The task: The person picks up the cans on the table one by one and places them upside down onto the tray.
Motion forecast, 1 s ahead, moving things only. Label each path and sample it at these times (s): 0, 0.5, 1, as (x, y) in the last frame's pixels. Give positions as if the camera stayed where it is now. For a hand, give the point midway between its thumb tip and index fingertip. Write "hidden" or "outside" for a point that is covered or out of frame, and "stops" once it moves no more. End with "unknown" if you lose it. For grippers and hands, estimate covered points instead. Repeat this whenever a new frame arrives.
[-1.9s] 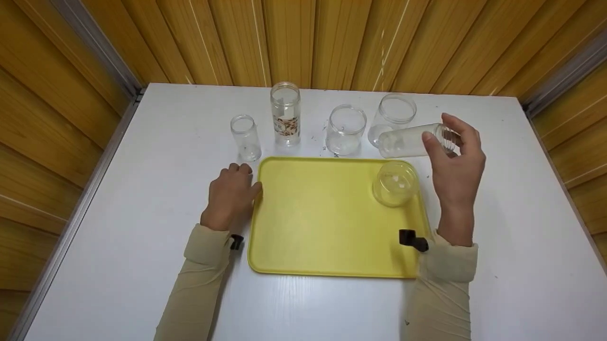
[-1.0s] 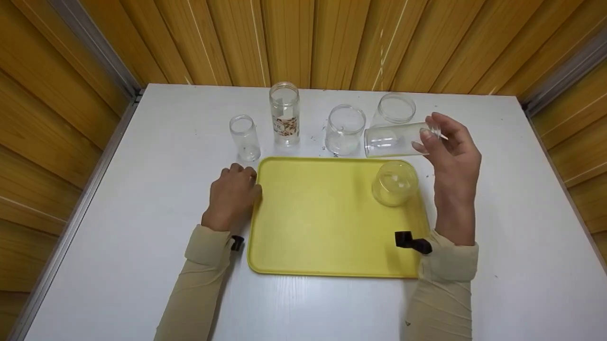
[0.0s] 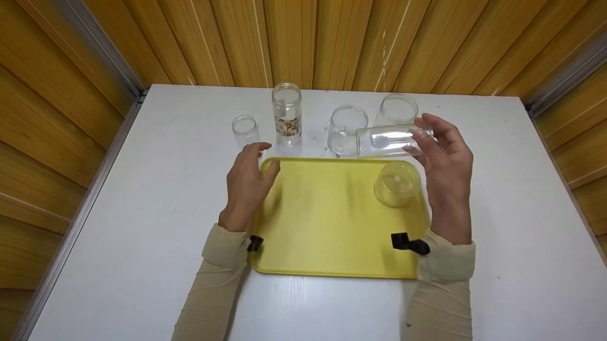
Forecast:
left hand: (277, 155) (283, 148) (295, 141)

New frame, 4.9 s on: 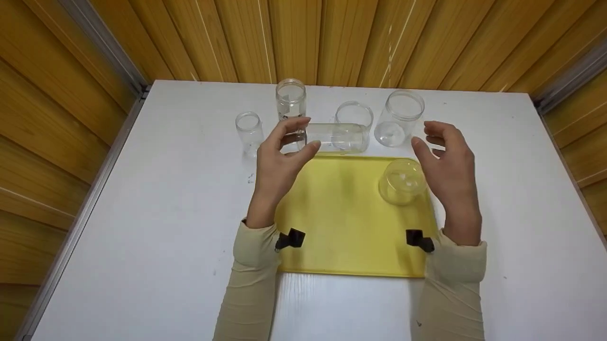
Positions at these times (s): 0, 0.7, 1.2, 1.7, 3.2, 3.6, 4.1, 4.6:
slim clear jar: (335, 137) (315, 142) (303, 151) (295, 158) (289, 169) stops
left hand: (319, 135) (308, 136) (305, 142) (300, 146) (296, 156) (297, 157) (297, 157) (301, 161)
right hand: (425, 134) (435, 139) (438, 151) (438, 159) (428, 181) stops

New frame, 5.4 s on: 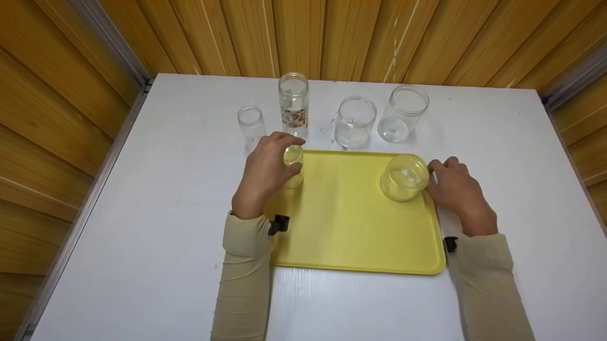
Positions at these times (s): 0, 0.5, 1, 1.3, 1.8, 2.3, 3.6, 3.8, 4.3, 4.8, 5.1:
small clear cylindrical jar: (253, 128) (253, 128) (253, 128) (253, 128) (253, 128) (253, 128) (253, 132) (254, 129) (263, 125) (288, 122) (305, 118)
left hand: (307, 157) (307, 142) (285, 127) (272, 118) (267, 114) (266, 116) (253, 119) (255, 115) (260, 114) (276, 112) (284, 108)

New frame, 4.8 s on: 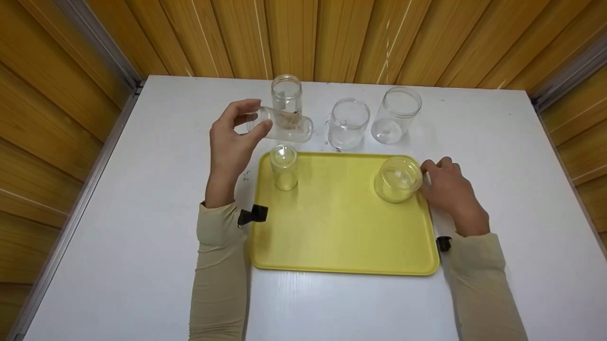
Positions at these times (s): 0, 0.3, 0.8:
small clear cylindrical jar: (281, 125) (298, 121) (310, 116)
left hand: (269, 115) (277, 111) (283, 111)

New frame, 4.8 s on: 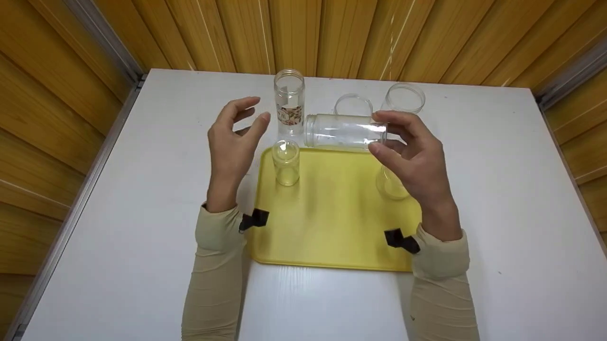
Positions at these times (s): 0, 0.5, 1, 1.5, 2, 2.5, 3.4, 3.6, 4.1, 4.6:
small clear cylindrical jar: (345, 132) (347, 141) (351, 149) (344, 161) (319, 184) (302, 203) (288, 215) stops
left hand: (269, 110) (263, 146) (261, 163) (263, 169) stops
right hand: (380, 135) (377, 142) (372, 150) (354, 161) (321, 181) (297, 202) (278, 217) stops

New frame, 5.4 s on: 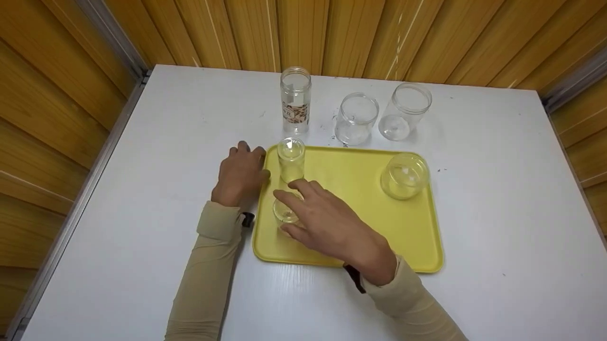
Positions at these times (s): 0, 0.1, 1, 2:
right hand: (283, 212) (284, 212) (306, 198) (367, 157)

